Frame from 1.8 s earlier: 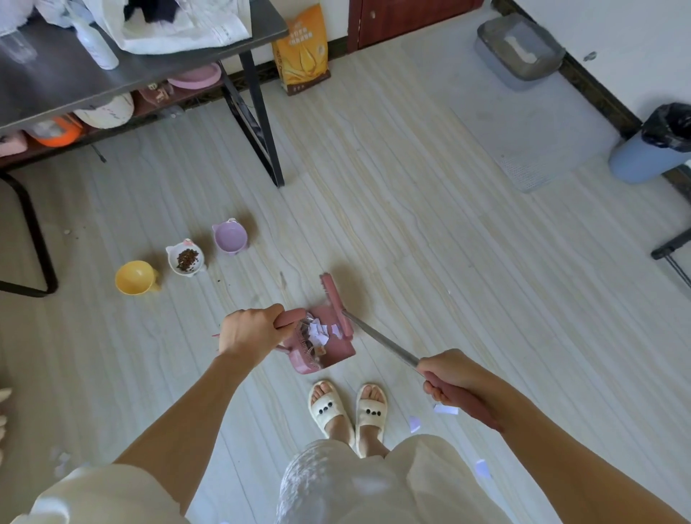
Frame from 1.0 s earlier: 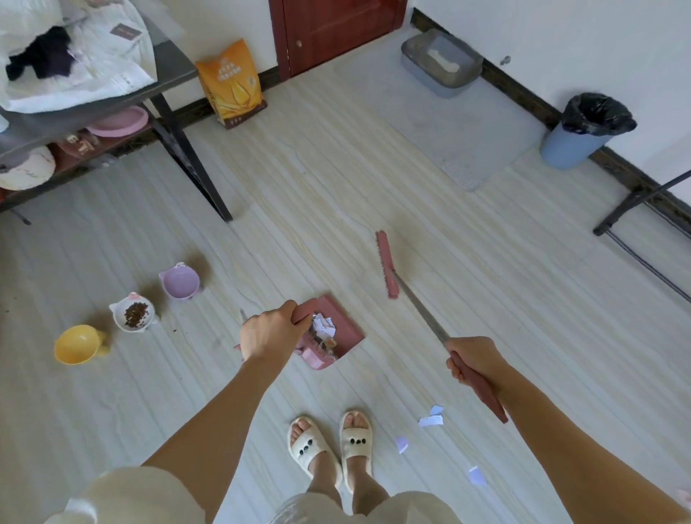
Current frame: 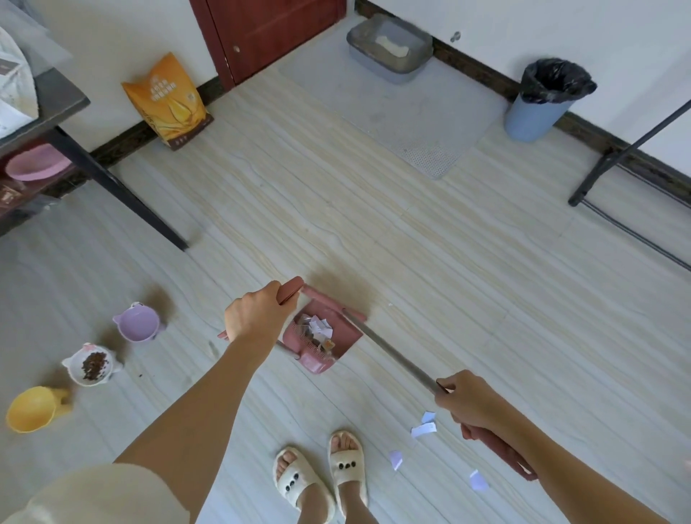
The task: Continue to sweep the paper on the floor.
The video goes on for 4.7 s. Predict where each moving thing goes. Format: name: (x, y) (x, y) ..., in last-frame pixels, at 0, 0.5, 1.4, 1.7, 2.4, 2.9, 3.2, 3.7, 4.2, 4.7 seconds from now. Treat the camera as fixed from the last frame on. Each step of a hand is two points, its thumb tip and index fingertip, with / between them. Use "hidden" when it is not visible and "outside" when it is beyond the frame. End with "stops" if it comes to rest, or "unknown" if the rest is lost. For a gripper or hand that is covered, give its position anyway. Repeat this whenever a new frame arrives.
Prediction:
pink broom with metal shaft: (394, 354) (422, 327) (390, 373) (399, 414) outside outside outside outside outside outside
pink long-handled dustpan: (321, 336) (325, 337) (323, 348) (322, 379) outside outside outside outside outside outside
pile of paper scraps: (320, 328) (323, 332) (322, 342) (320, 372) outside outside outside outside outside outside
left hand: (294, 286)/(275, 306) (296, 290)/(278, 309) (293, 303)/(275, 318) (303, 337)/(280, 350) outside outside outside outside outside (321, 523)/outside
right hand: (450, 398)/(447, 407) (440, 365)/(441, 368) (424, 411)/(422, 419) (430, 484)/(427, 496) outside outside outside outside outside outside

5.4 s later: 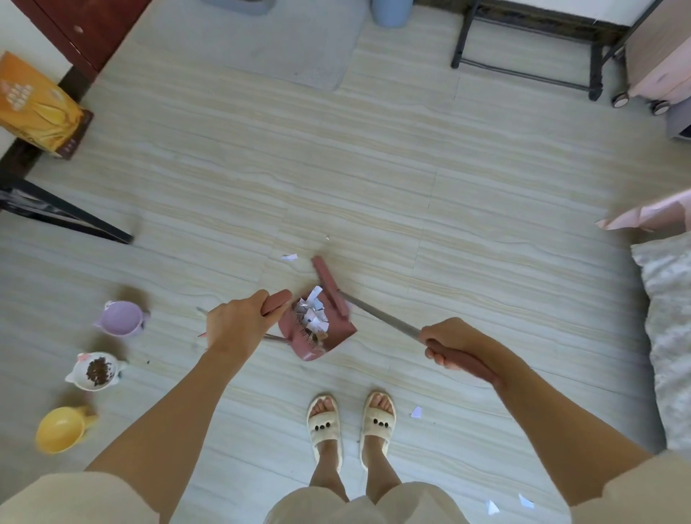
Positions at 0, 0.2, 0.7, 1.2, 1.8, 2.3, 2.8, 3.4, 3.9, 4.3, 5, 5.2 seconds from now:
pink broom with metal shaft: (387, 318) (385, 309) (379, 317) (352, 311) (336, 298) (320, 280) (306, 299) (287, 271) (284, 310) (294, 295) (266, 310) (270, 312)
pink long-handled dustpan: (316, 324) (312, 325) (286, 335) (270, 343) (253, 334) (240, 311) (242, 312) (229, 319) (222, 327) (222, 331) (216, 343) (214, 346)
pile of paper scraps: (314, 314) (310, 316) (283, 327) (266, 334) (249, 325) (235, 302) (236, 305) (223, 314) (215, 321) (215, 328) (212, 342) (208, 344)
left hand: (283, 303)/(255, 315) (276, 304)/(248, 317) (248, 311)/(216, 334) (242, 302)/(223, 333) (227, 316)/(198, 329) (203, 273)/(184, 291) (209, 271)/(193, 289) (192, 290)/(176, 311) (183, 290)/(168, 313) (183, 297)/(169, 319) (172, 310)/(157, 329) (167, 311)/(153, 329)
right hand: (425, 342)/(425, 348) (426, 334)/(424, 340) (404, 347)/(403, 350) (388, 338)/(388, 343) (361, 329)/(362, 334) (343, 302)/(346, 304) (347, 319)/(344, 325) (317, 286)/(319, 291) (329, 318)/(330, 324) (329, 308)/(329, 316) (296, 315)/(312, 310) (317, 313)/(316, 308)

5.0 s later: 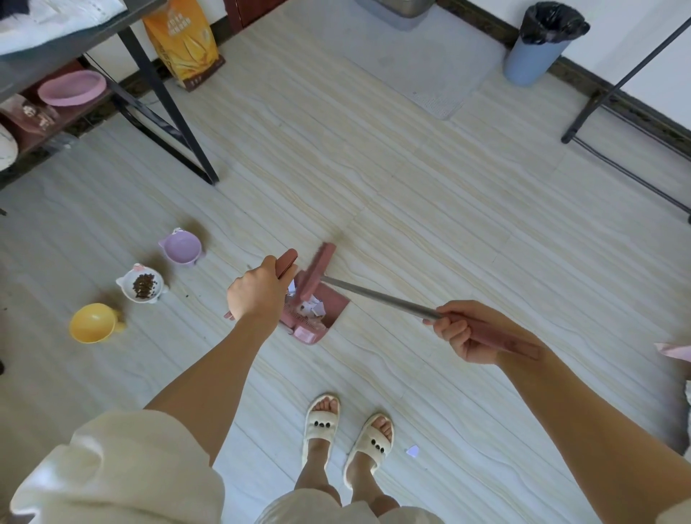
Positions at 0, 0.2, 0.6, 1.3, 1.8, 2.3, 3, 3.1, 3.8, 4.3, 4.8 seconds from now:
pink broom with metal shaft: (389, 299) (394, 303) (416, 315) (435, 317) (406, 302) (332, 305) (265, 383) (260, 394) (179, 369) (168, 441) (198, 391)
pink long-handled dustpan: (314, 309) (311, 310) (302, 277) (304, 262) (293, 320) (251, 363) (180, 447) (173, 462) (91, 523) outside outside
pile of paper scraps: (311, 306) (307, 306) (296, 274) (299, 257) (289, 314) (246, 359) (173, 446) (166, 461) (83, 523) outside outside
left hand: (292, 263)/(268, 274) (288, 262)/(265, 273) (275, 242)/(254, 253) (266, 233)/(248, 249) (249, 287)/(228, 306) (191, 355)/(164, 383) (100, 459)/(89, 497) (87, 477)/(79, 515) outside outside outside
right hand: (427, 316)/(426, 317) (460, 323)/(427, 316) (493, 338)/(446, 325) (473, 336)/(479, 338) (429, 327)/(425, 329) (354, 322)/(353, 327) (301, 395)/(305, 397) (301, 398)/(304, 405) (207, 373)/(211, 373) (211, 438)/(220, 444) (236, 402)/(241, 412)

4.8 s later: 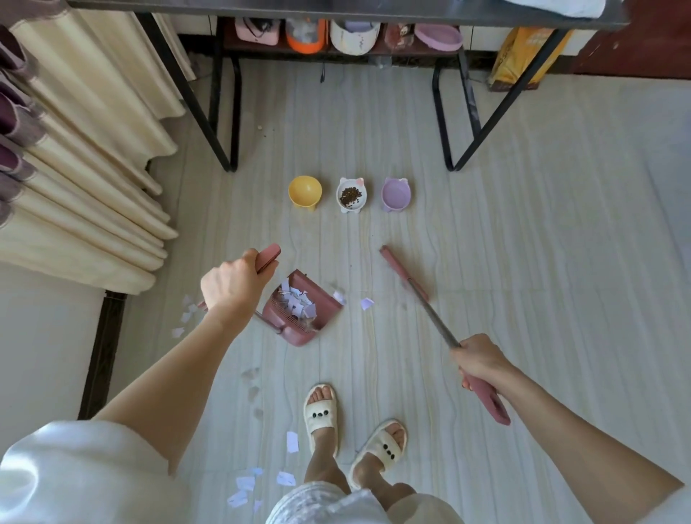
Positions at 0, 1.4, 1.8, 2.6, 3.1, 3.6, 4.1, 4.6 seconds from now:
pink broom with metal shaft: (436, 319) (332, 284) (305, 300) (304, 313) (313, 297) (296, 306) (274, 250) (237, 119)
pink long-handled dustpan: (301, 308) (239, 302) (236, 302) (233, 300) (236, 298) (233, 298) (210, 272) (184, 178)
pile of paper scraps: (298, 303) (237, 298) (232, 298) (234, 293) (235, 293) (233, 292) (207, 268) (177, 176)
left hand: (271, 259)/(247, 269) (214, 263)/(190, 269) (226, 254)/(203, 259) (222, 258)/(198, 260) (220, 257)/(197, 260) (219, 257)/(195, 263) (173, 234)/(148, 253) (141, 135)/(130, 161)
right hand: (460, 353)/(456, 364) (358, 306)/(356, 310) (347, 324)/(343, 330) (335, 338)/(332, 346) (347, 330)/(343, 334) (328, 334)/(324, 340) (308, 275)/(306, 282) (267, 148)/(263, 147)

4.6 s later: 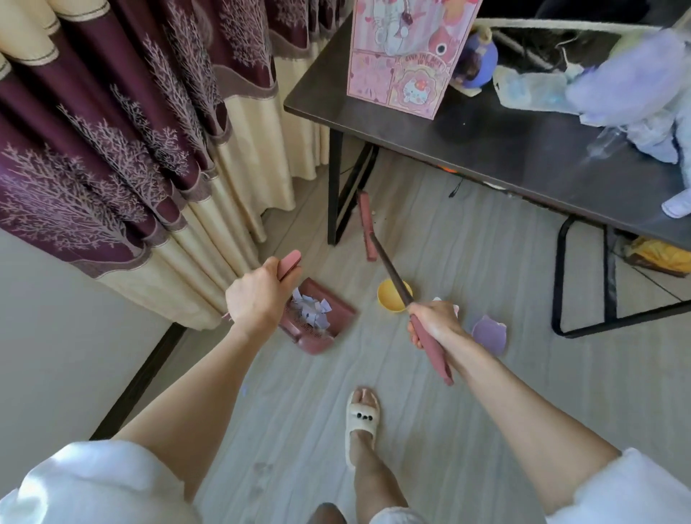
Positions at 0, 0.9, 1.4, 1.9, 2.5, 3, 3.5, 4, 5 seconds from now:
pink broom with metal shaft: (394, 277) (394, 238) (395, 277) (382, 263) (347, 268) (329, 295) (335, 276) (303, 285) (300, 301)
pink long-handled dustpan: (316, 316) (328, 263) (336, 262) (294, 282) (273, 284) (246, 290) (244, 290) (228, 304) (231, 312)
pile of paper scraps: (311, 311) (314, 297) (322, 299) (288, 319) (287, 318) (281, 323) (281, 323) (262, 338) (263, 340)
left hand: (299, 264)/(275, 279) (321, 191)/(297, 202) (332, 218)/(308, 230) (275, 235)/(251, 247) (253, 241)/(232, 253) (231, 252)/(208, 260) (230, 255)/(206, 263) (218, 261)/(194, 267) (215, 271)/(187, 279)
right hand: (411, 315)/(411, 320) (402, 261)/(402, 263) (416, 308)/(413, 309) (404, 287)/(402, 288) (381, 290)/(372, 292) (351, 319)/(347, 318) (372, 305)/(368, 306) (330, 307)/(326, 308) (339, 313)/(339, 313)

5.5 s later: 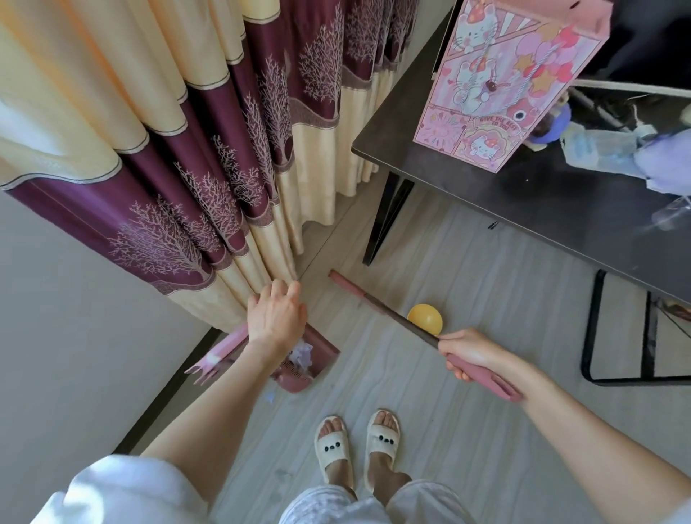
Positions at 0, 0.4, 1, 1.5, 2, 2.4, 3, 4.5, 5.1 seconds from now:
pink broom with metal shaft: (405, 322) (390, 290) (361, 225) (368, 207) (360, 235) (365, 283) (366, 284) (456, 299) (465, 268)
purple and cream curtain: (211, 157) (211, 157) (224, 161) (218, 169) (214, 178) (212, 172) (206, 188) (249, 193) (249, 193)
left hand: (300, 300)/(293, 285) (321, 267)/(315, 252) (299, 226)/(302, 202) (286, 215)/(287, 192) (292, 228)/(293, 204) (302, 255)/(301, 230) (308, 287)/(304, 265) (385, 254)/(380, 234) (401, 241)/(389, 216)
right hand: (443, 353)/(440, 354) (417, 313)/(420, 323) (354, 247)/(353, 249) (360, 224)/(362, 226) (363, 262)/(364, 257) (385, 316)/(385, 308) (383, 307)/(378, 303) (473, 334)/(461, 328) (459, 294)/(457, 289)

